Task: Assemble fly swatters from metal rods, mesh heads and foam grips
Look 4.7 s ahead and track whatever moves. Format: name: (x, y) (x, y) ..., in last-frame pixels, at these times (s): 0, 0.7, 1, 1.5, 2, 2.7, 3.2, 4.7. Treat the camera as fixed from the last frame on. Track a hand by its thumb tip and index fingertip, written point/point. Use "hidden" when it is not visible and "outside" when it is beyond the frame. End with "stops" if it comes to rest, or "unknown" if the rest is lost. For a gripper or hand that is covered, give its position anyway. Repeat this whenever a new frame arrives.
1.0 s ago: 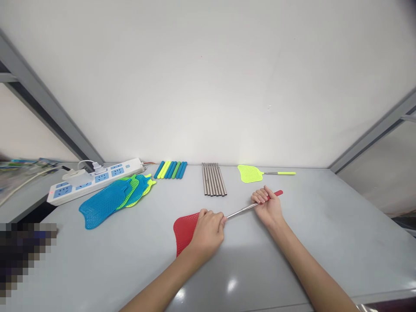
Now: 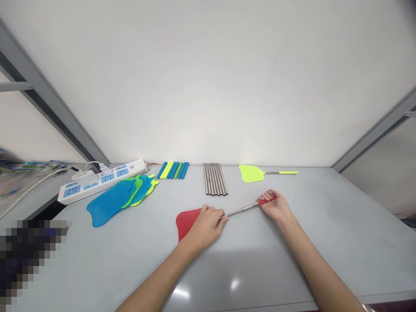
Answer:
red fly swatter: (228, 214) (226, 217) (227, 218) (230, 220) (228, 220) (229, 220) (229, 221) (235, 221)
left hand: (227, 216)/(224, 226) (219, 221)/(217, 227) (224, 218)/(217, 232) (225, 219)/(220, 232) (222, 219)/(219, 232) (224, 219)/(218, 230) (225, 220)/(219, 232) (232, 219)/(227, 236)
right hand: (267, 190)/(274, 196) (268, 191)/(276, 199) (268, 192)/(277, 199) (274, 193)/(282, 202) (273, 194)/(279, 205) (272, 196)/(276, 207) (269, 197)/(273, 209) (262, 194)/(268, 205)

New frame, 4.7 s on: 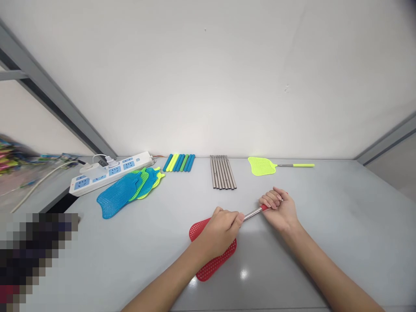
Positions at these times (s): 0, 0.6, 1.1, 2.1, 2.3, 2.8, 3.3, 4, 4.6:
red fly swatter: (245, 218) (245, 221) (245, 221) (247, 214) (248, 210) (251, 197) (256, 197) (251, 192) (248, 187)
left hand: (242, 216)/(237, 233) (239, 222)/(234, 235) (239, 221)/(233, 234) (236, 210)/(240, 222) (232, 207)/(237, 203) (219, 194)/(214, 186) (227, 197)/(225, 187) (221, 192)/(220, 189) (215, 189)/(217, 184)
right hand: (275, 189)/(282, 201) (278, 189)/(285, 203) (279, 190)/(285, 204) (282, 187)/(289, 199) (284, 187)/(291, 197) (287, 189)/(293, 197) (293, 187)/(299, 196) (285, 186)/(292, 182) (281, 177)/(281, 173)

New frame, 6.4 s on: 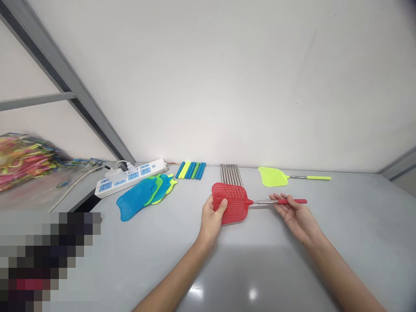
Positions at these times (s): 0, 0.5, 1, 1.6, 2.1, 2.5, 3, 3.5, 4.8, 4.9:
red fly swatter: (259, 202) (259, 201) (259, 202) (261, 202) (260, 199) (288, 193) (302, 190) (293, 178) stops
left hand: (228, 199)/(228, 195) (227, 198)/(228, 196) (227, 199)/(228, 196) (228, 200)/(231, 197) (228, 199)/(231, 196) (240, 208)/(242, 212) (243, 213)/(246, 221) (246, 220)/(250, 229) (247, 224)/(251, 233) (248, 225)/(251, 233)
right hand: (287, 198)/(283, 195) (288, 198)/(284, 195) (287, 198)/(286, 196) (289, 197)/(291, 196) (268, 201)/(264, 196) (289, 192)/(286, 188) (300, 188)/(304, 187) (295, 174)/(292, 175) (247, 182)/(251, 183) (247, 182)/(251, 182)

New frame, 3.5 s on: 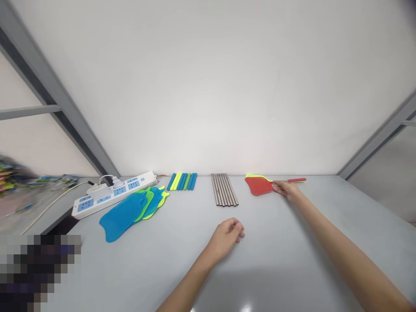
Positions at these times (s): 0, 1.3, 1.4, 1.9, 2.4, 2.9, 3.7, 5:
blue mesh swatter head: (122, 217) (122, 217) (122, 217) (122, 217) (122, 217) (122, 217) (123, 216) (128, 223)
metal rod: (232, 189) (232, 189) (232, 189) (235, 186) (238, 187) (241, 187) stops
left hand: (241, 224)/(245, 233) (242, 228)/(246, 236) (242, 228)/(246, 236) (241, 225)/(245, 234) (241, 224)/(246, 232) (242, 225)/(246, 233) (159, 195)/(144, 193) (151, 205)/(153, 201)
right hand: (277, 179)/(276, 180) (238, 189)/(241, 190) (238, 190)/(241, 189) (236, 193)/(239, 188) (237, 190)/(239, 187) (241, 187)/(238, 187) (240, 192)/(243, 190) (244, 189)/(244, 189)

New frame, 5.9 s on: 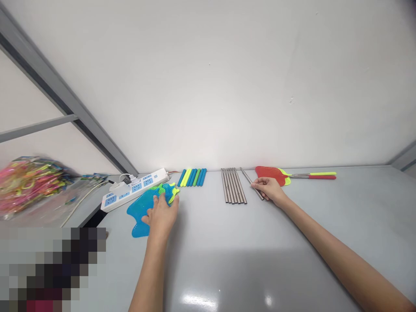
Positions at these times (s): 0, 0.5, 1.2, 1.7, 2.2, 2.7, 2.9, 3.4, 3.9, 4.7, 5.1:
blue mesh swatter head: (151, 218) (190, 216) (204, 214) (205, 214) (205, 214) (207, 215) (207, 214) (208, 214) (207, 214) (212, 210) (207, 207)
metal rod: (252, 184) (253, 184) (252, 183) (252, 184) (253, 183) (250, 183) (255, 181) (270, 167) (267, 178) (267, 186) (269, 179)
left hand: (176, 195)/(162, 194) (226, 216)/(214, 203) (224, 209)/(216, 199) (213, 202)/(205, 196) (218, 206)/(205, 196) (224, 217)/(211, 195) (224, 218)/(213, 195) (223, 215)/(213, 195) (221, 214)/(212, 191) (222, 205)/(212, 190) (212, 196)/(205, 188)
right hand: (252, 184)/(254, 186) (254, 182)/(256, 184) (254, 182)/(257, 182) (255, 184)/(256, 183) (257, 184)/(257, 182) (256, 189)/(253, 183) (259, 183)/(255, 182) (270, 171)/(261, 167) (265, 181)/(253, 187) (261, 178)/(247, 185) (266, 172)/(251, 177)

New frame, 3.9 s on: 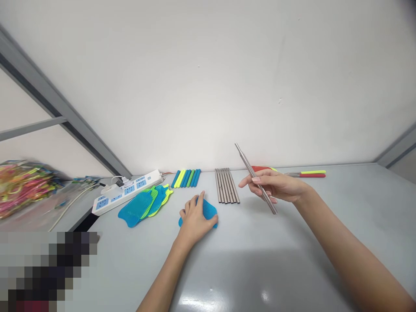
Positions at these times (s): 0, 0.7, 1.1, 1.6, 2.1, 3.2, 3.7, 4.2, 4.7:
blue mesh swatter head: (199, 215) (204, 211) (199, 208) (196, 208) (200, 210) hidden (207, 207) (210, 209) (213, 214)
metal rod: (255, 179) (256, 186) (258, 179) (250, 178) (242, 188) (248, 174) stops
left hand: (214, 215)/(205, 192) (215, 206)/(205, 191) (204, 197)/(197, 189) (192, 196)/(195, 183) (197, 196)/(201, 187) unknown
right hand: (253, 181)/(242, 188) (250, 179)/(237, 186) (254, 172)/(240, 177) (249, 184)/(237, 182) (242, 187)/(226, 192) (246, 171)/(238, 181) (253, 164)/(244, 171) (252, 165)/(244, 174) (248, 168)/(244, 178)

